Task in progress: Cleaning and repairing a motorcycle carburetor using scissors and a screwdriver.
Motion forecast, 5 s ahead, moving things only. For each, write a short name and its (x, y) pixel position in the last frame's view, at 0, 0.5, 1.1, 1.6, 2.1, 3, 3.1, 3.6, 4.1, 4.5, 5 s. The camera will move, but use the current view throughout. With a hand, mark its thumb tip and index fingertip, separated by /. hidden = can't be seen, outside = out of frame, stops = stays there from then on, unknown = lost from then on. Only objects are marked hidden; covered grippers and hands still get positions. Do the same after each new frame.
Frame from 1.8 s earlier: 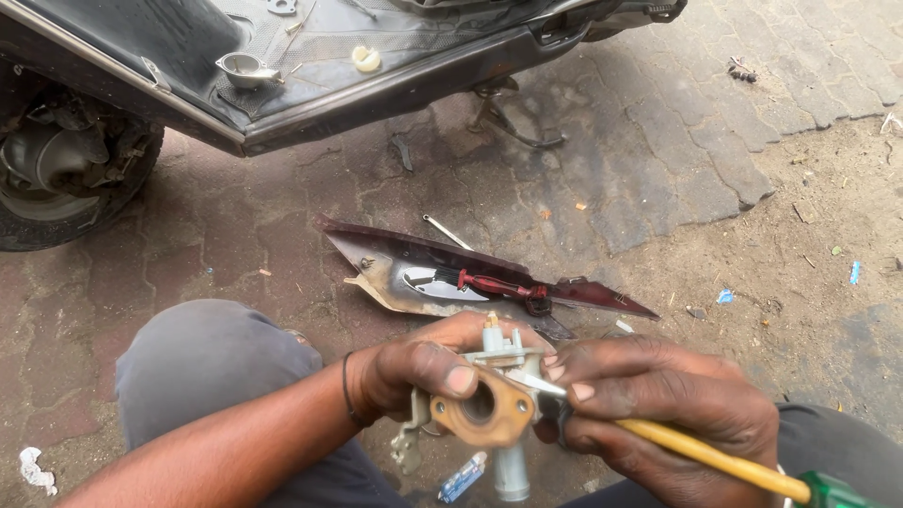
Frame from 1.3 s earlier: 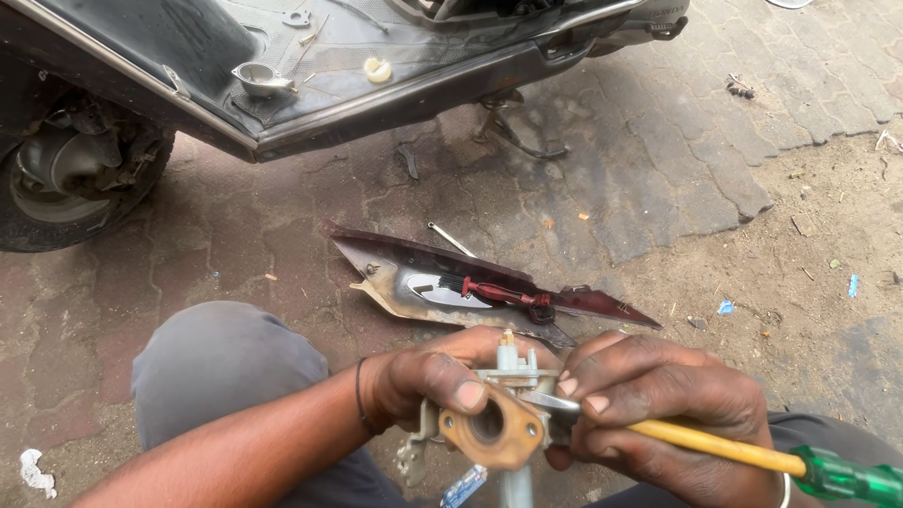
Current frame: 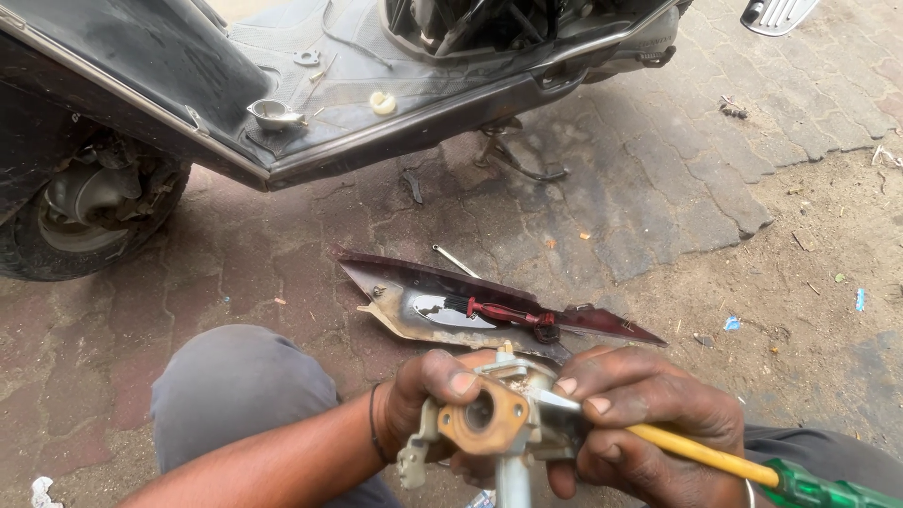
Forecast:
metal carburetor with brown flange: (494, 421) (492, 416) (493, 441) (495, 433) (493, 436) (482, 437) (481, 437) (483, 441) (478, 439) (477, 439) (490, 429)
screwdriver with yellow shaft and green handle: (698, 453) (683, 451) (699, 473) (666, 476) (667, 480) (627, 484) (619, 489) (656, 460) (608, 476) (614, 491) (678, 452)
left hand: (465, 379)/(538, 428) (456, 375)/(536, 416) (459, 409)/(552, 424) (469, 408)/(557, 413) (461, 409)/(559, 401) (451, 406)/(552, 411) (450, 407)/(549, 413) (448, 403)/(555, 410) (444, 401)/(546, 420) (444, 401)/(541, 416) (459, 385)/(551, 420)
right hand: (616, 443)/(597, 411) (598, 433)/(582, 410) (612, 459)/(602, 443) (591, 446)/(583, 429) (584, 451)/(582, 435) (560, 456)/(569, 437) (554, 461)/(564, 439) (603, 454)/(589, 425) (599, 482)/(595, 458) (561, 460)/(569, 442) (599, 432)/(597, 407)

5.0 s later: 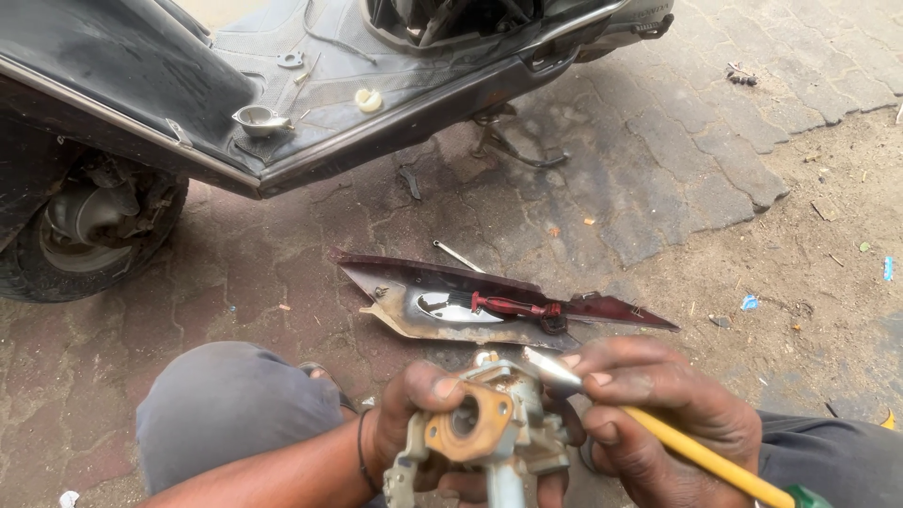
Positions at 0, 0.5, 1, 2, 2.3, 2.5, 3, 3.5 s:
metal carburetor with brown flange: (487, 428) (442, 302) (419, 245) (438, 274) (457, 364) (468, 411) (478, 443) (473, 437)
screwdriver with yellow shaft and green handle: (684, 446) (683, 407) (619, 377) (486, 445) (696, 420) (628, 441) (650, 469) (618, 476)
left hand: (451, 385)/(551, 416) (394, 264)/(494, 274) (348, 220)/(467, 208) (360, 236)/(498, 224) (386, 309)/(527, 333) (411, 375)/(540, 392) (435, 404)/(540, 409) (435, 393)/(539, 418)
right hand: (600, 427)/(597, 401) (692, 369)/(651, 367) (571, 333)/(509, 356) (490, 474)/(509, 453) (716, 464)/(696, 441) (648, 490)/(631, 457) (597, 472)/(585, 424) (550, 454)/(553, 419)

